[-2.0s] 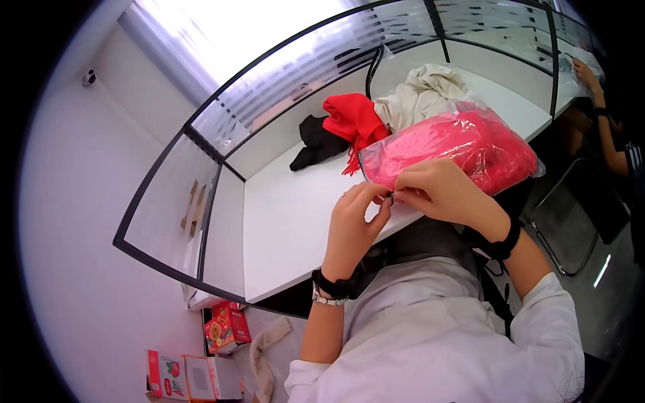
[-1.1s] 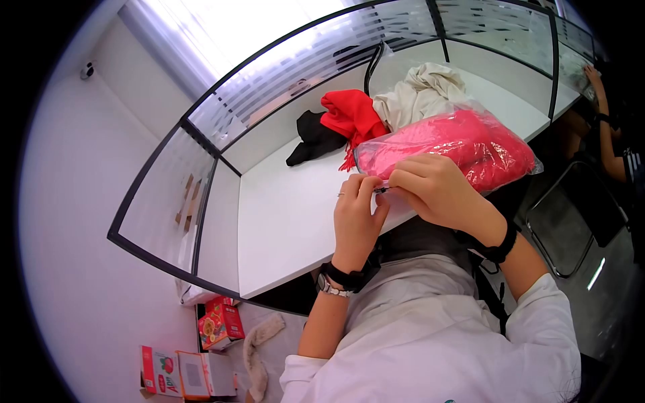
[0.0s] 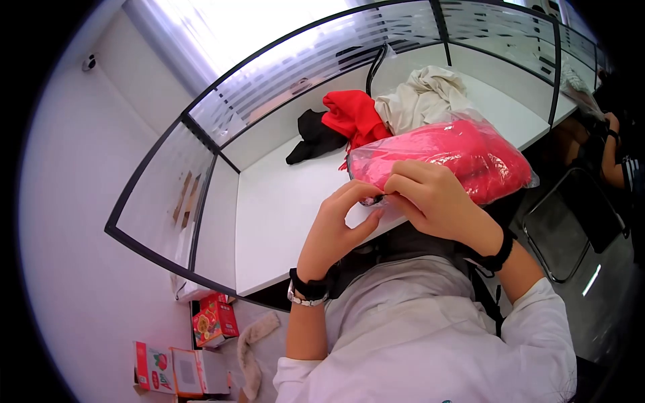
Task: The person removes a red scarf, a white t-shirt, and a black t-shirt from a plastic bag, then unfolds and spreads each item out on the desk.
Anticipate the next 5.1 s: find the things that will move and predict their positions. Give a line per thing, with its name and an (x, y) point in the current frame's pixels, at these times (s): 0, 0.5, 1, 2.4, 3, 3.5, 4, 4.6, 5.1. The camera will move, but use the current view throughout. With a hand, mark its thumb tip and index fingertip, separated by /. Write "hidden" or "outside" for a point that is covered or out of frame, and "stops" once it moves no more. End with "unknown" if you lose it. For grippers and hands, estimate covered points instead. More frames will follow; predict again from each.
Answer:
clear plastic zip bag: (445, 156) (448, 157) (445, 158) (433, 206) (415, 243) (448, 218) (359, 142) (319, 32) (241, 76)
left hand: (379, 208)/(380, 192) (379, 209)/(376, 198) (355, 193)/(353, 186) (361, 221)/(354, 222) (361, 231)/(360, 232) (359, 239)/(362, 223) (267, 188)/(259, 174) (333, 213)/(326, 208) (323, 194)/(302, 189)
right hand: (395, 195)/(393, 187) (396, 208)/(393, 201) (400, 207)/(399, 203) (385, 288)/(367, 276) (505, 175)/(503, 169) (514, 178)/(508, 174) (422, 22)/(407, 10) outside outside

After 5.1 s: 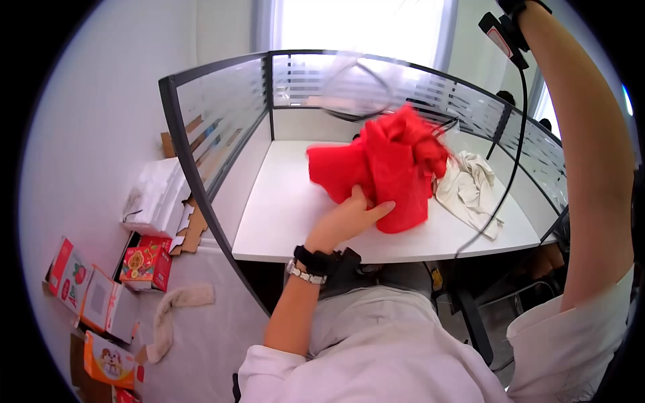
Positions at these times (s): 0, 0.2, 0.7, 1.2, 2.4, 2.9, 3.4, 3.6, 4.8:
clear plastic zip bag: (361, 65) (349, 16) (585, 126) (565, 167) hidden hidden hidden hidden hidden
red patterned scarf: (396, 176) (395, 183) (389, 183) (389, 184) (389, 184) (373, 186) (348, 152) (305, 160) (336, 170)
red scarf with round emblem: (338, 169) (314, 181) stops
left hand: (390, 206)/(358, 192) (389, 192)/(349, 186) (384, 207)/(356, 177) (380, 212)/(355, 175) (389, 201)/(368, 187) (373, 201)/(359, 178) (326, 164)/(334, 157) (302, 171)/(322, 170) (330, 174)/(331, 169)

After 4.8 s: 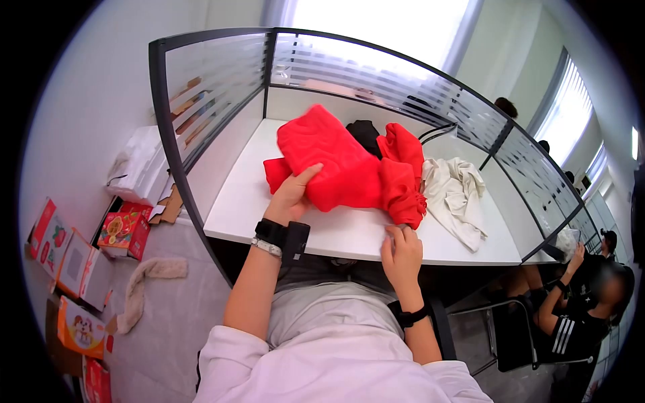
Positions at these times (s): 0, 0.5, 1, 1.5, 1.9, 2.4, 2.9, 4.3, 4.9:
red patterned scarf: (324, 156) (386, 215) (411, 262) (404, 284) (392, 289) (371, 313) (467, 197) hidden hidden
red scarf with round emblem: (280, 173) (280, 173) (280, 173) (280, 173) (280, 173) (280, 173) (280, 173) (328, 177) (326, 176)
left hand: (318, 159)/(320, 155) (373, 204)/(362, 154) (394, 246)/(394, 219) (400, 275)/(405, 244) (380, 282)/(392, 249) (361, 280)/(371, 266) (405, 244)/(410, 199) (308, 197)/(295, 177) (286, 166)/(268, 166)
right hand: (387, 237)/(388, 227) (383, 242)/(392, 225) (412, 260)/(423, 235) (431, 262)/(434, 240) (480, 253)/(462, 222) (382, 308)/(370, 285) (503, 169)/(486, 169) (428, 221)/(425, 219) (429, 220)/(426, 218)

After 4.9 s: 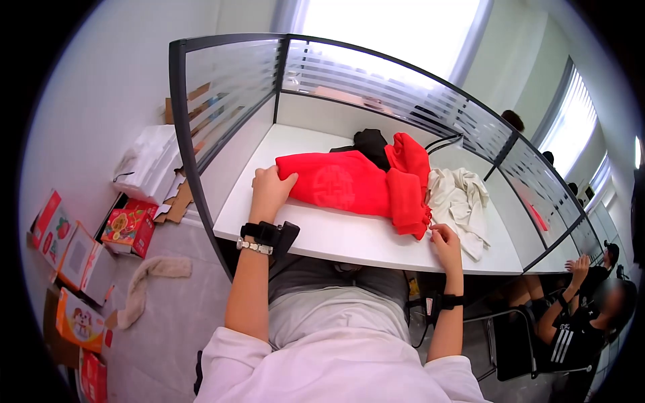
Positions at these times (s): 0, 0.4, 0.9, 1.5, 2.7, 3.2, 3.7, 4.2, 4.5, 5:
red scarf with round emblem: (335, 182) (344, 185) (309, 185) (316, 186) (383, 286) (400, 349) (393, 340) (486, 229) (568, 153) (535, 213)
left hand: (296, 171)/(279, 170) (322, 168)/(317, 167) (304, 137)/(304, 135) (325, 165)/(325, 146) (296, 297)/(315, 263) (384, 335)/(405, 334) (398, 318)/(399, 266) (378, 260)/(370, 228) (379, 262)/(375, 226) (378, 253)/(368, 223)
right hand: (433, 229)/(431, 227) (434, 229)/(431, 226) (434, 228)/(431, 225) (380, 227)/(380, 216) (474, 296)/(494, 274) (418, 300)/(414, 307) (418, 304)/(421, 264) (512, 183)/(513, 173) (532, 217)/(528, 215) (468, 241)/(469, 234)

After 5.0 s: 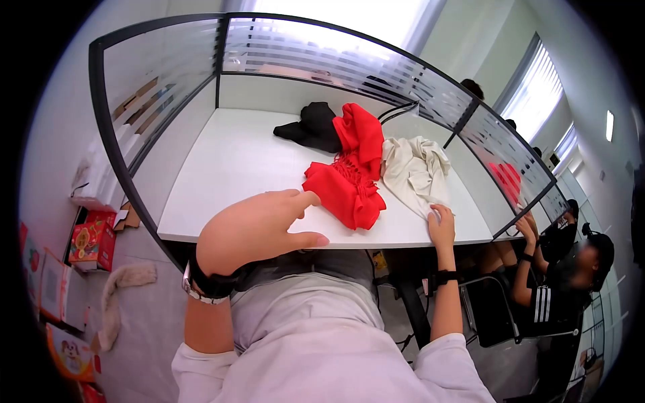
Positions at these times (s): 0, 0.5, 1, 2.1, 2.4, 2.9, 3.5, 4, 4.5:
red fringed scarf: (344, 194) (344, 194) (326, 191) (323, 256) (327, 253) (345, 210) (309, 209) (306, 206) (290, 206)
left hand: (326, 239)/(313, 205) (300, 215)/(284, 191) (294, 208)/(279, 186) (338, 216)/(354, 208) (341, 211)/(341, 190) (296, 166)/(302, 157) (274, 176)/(270, 176) (294, 200)/(278, 201) (255, 171)/(248, 171)
right hand: (431, 212)/(432, 204) (428, 212)/(431, 204) (345, 215)/(356, 191) (342, 225)/(349, 168) (372, 200)/(379, 189) (423, 192)/(428, 191) (362, 202)/(367, 181) (296, 229)/(299, 195) (331, 223)/(315, 210)

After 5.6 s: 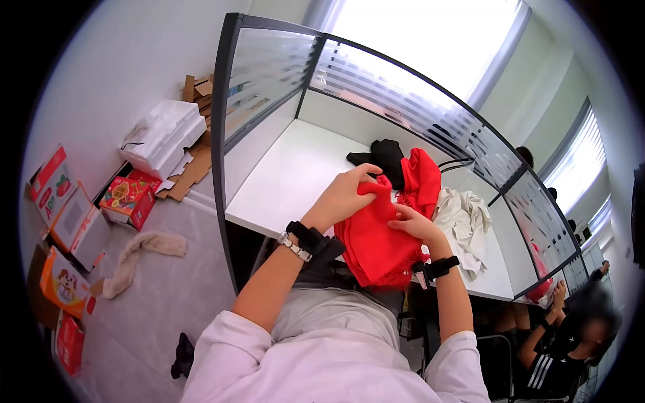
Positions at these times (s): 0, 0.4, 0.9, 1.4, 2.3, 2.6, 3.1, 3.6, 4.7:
red fringed scarf: (377, 240) (387, 252) (477, 194) (559, 247) hidden hidden hidden hidden hidden
red fringed scarf: (420, 180) (420, 180) (420, 180) (420, 180) (420, 180) (420, 180) (420, 180) (428, 185) (415, 208)
left hand: (371, 193)/(378, 170) (389, 237)/(386, 230) (366, 207)/(361, 203) (352, 214)/(344, 207) unknown
right hand: (388, 219)/(381, 208) (406, 211)/(396, 214) (508, 181)/(506, 172) (463, 253)/(467, 244) (462, 252)/(464, 245) (462, 252)/(464, 245) (436, 219)/(438, 214) (436, 194)/(441, 196) (406, 194)/(422, 171)

